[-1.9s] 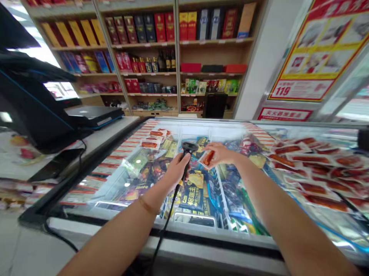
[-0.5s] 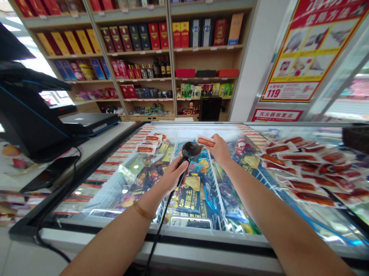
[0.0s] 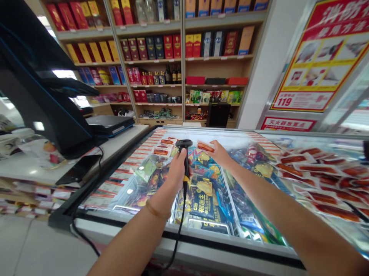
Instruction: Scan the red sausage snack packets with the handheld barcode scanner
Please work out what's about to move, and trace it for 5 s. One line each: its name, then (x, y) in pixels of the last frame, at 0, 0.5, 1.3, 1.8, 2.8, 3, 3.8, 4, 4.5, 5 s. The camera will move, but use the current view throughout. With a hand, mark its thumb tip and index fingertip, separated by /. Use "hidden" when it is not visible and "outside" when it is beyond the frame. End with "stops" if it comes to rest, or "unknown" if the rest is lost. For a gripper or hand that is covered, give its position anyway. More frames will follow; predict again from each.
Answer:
black handheld barcode scanner: (184, 150) (124, 153) (202, 158) (202, 163) (207, 161) (206, 161) (206, 161) (183, 154) (126, 162) (191, 156)
red sausage snack packet: (205, 147) (166, 143) (168, 142) (168, 142) (168, 142) (168, 142) (168, 142) (168, 142) hidden hidden
red sausage snack packet: hidden hidden hidden (280, 160) (224, 152) (226, 150) (226, 150) (212, 147) (165, 147) (168, 147)
left hand: (186, 147)/(188, 157) (123, 148)/(129, 156) (205, 156)/(205, 166) (206, 164)/(203, 171) (209, 167)/(205, 172) (208, 167)/(204, 171) (208, 166)/(205, 170) (185, 153)/(185, 162) (129, 158)/(132, 167) (191, 151)/(192, 161)
right hand: (206, 151)/(208, 145) (167, 146)/(167, 140) (272, 163)/(272, 160) (279, 162)/(286, 163) (228, 156)/(227, 151) (229, 154)/(227, 150) (230, 154)/(229, 150) (215, 149)/(215, 148) (172, 144)/(176, 144) (236, 156)/(237, 151)

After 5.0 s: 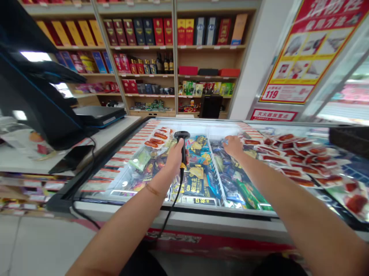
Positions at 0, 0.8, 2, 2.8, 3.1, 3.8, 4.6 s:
black handheld barcode scanner: (182, 141) (190, 141) (194, 143) (197, 144) (189, 142) (126, 140) (125, 139)
red sausage snack packet: (251, 142) hidden (207, 143) (211, 137) (207, 137) hidden hidden
left hand: (183, 137)/(184, 146) (194, 140)/(191, 148) (197, 143)/(194, 150) (200, 146)/(198, 151) (192, 140)/(191, 149) (128, 140)/(133, 148) (125, 140)/(131, 148)

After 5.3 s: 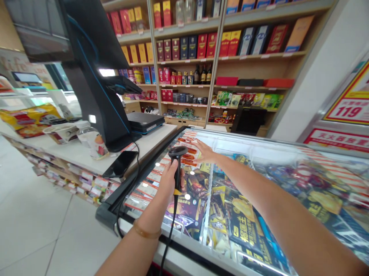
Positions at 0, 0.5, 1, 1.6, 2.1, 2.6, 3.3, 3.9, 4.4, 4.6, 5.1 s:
black handheld barcode scanner: (177, 157) (217, 163) (244, 171) (246, 173) (254, 176) (268, 186) (220, 160) (160, 163) (226, 166) (263, 170) (262, 179)
red sausage snack packet: hidden hidden outside (266, 174) (266, 176) (275, 172) (241, 162) (189, 151) hidden hidden hidden
left hand: (178, 159)/(181, 166) (221, 163)/(218, 172) (251, 175)/(242, 180) (255, 179)/(244, 183) (262, 186)/(250, 188) (272, 198)/(261, 197) (227, 164)/(220, 171) (162, 164)/(164, 171) (230, 162)/(227, 173) (270, 171)/(260, 180) (272, 186)/(258, 189)
right hand: (192, 162)/(191, 142) (229, 170)/(233, 156) outside (264, 176)/(264, 174) (267, 181)/(261, 172) (274, 177)/(269, 166) (245, 170)/(240, 162) (190, 159)/(189, 153) (271, 182)/(266, 172) (357, 206)/(344, 190) unknown

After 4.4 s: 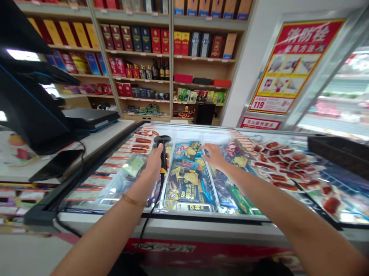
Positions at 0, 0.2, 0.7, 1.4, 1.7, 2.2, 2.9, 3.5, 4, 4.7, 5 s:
black handheld barcode scanner: (163, 145) (187, 144) (188, 151) (187, 151) (188, 151) (194, 153) (192, 151) (120, 145) (145, 147) (185, 151) (185, 151)
red sausage snack packet: hidden hidden hidden (208, 148) (208, 149) (206, 148) (206, 147) (145, 140) hidden hidden hidden
red sausage snack packet: hidden hidden hidden hidden hidden hidden hidden hidden hidden (269, 173) (236, 149)
red sausage snack packet: hidden hidden hidden hidden hidden hidden hidden hidden hidden (277, 182) (238, 157)
left hand: (164, 142)/(165, 151) (189, 143)/(188, 151) (192, 153)/(189, 158) (190, 153)/(188, 159) (191, 153)/(188, 158) (195, 157)/(192, 161) (194, 156)/(190, 161) (125, 144)/(126, 152) (149, 145)/(149, 153) (189, 152)/(186, 159) (189, 153)/(185, 159)
right hand: (204, 155)/(201, 148) (244, 158)/(241, 151) unknown

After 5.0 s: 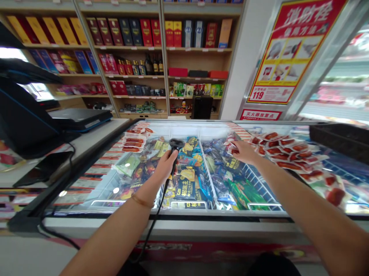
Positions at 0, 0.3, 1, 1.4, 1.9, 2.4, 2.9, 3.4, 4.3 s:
red sausage snack packet: (232, 143) (219, 138) (189, 147) (192, 139) (193, 140) (198, 142) (193, 143) (192, 145) (191, 139)
right hand: (234, 153)/(231, 143) (220, 140)/(218, 137) (192, 150)/(190, 143) (196, 142)/(193, 134) (198, 143)/(193, 133) (198, 145)/(197, 140) (192, 142)/(197, 142) (189, 145)/(196, 143) (187, 144)/(191, 140)

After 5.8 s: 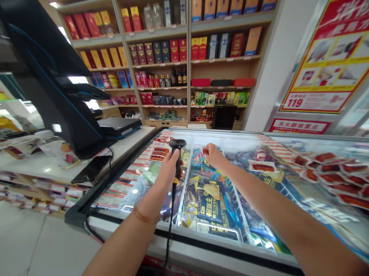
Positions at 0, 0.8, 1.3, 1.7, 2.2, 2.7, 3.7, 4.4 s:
black handheld barcode scanner: (177, 149) (158, 152) (211, 159) (220, 165) (228, 170) (225, 168) (133, 152) (208, 155)
red sausage snack packet: (263, 167) (263, 167) (261, 168) (256, 162) (247, 157) (246, 157) (165, 140) hidden
left hand: (180, 149)/(179, 158) (161, 153)/(162, 160) (216, 162)/(212, 167) (224, 173)/(219, 177) (229, 180)/(225, 182) (227, 178)/(223, 179) (134, 153)/(137, 160) (211, 157)/(207, 165)
right hand: (205, 153)/(206, 148) (184, 152)/(183, 143) (263, 168)/(269, 163) (259, 168)/(263, 160) (248, 162)/(253, 156) (247, 163)/(251, 157) (170, 140)/(171, 136) (299, 177)/(297, 165)

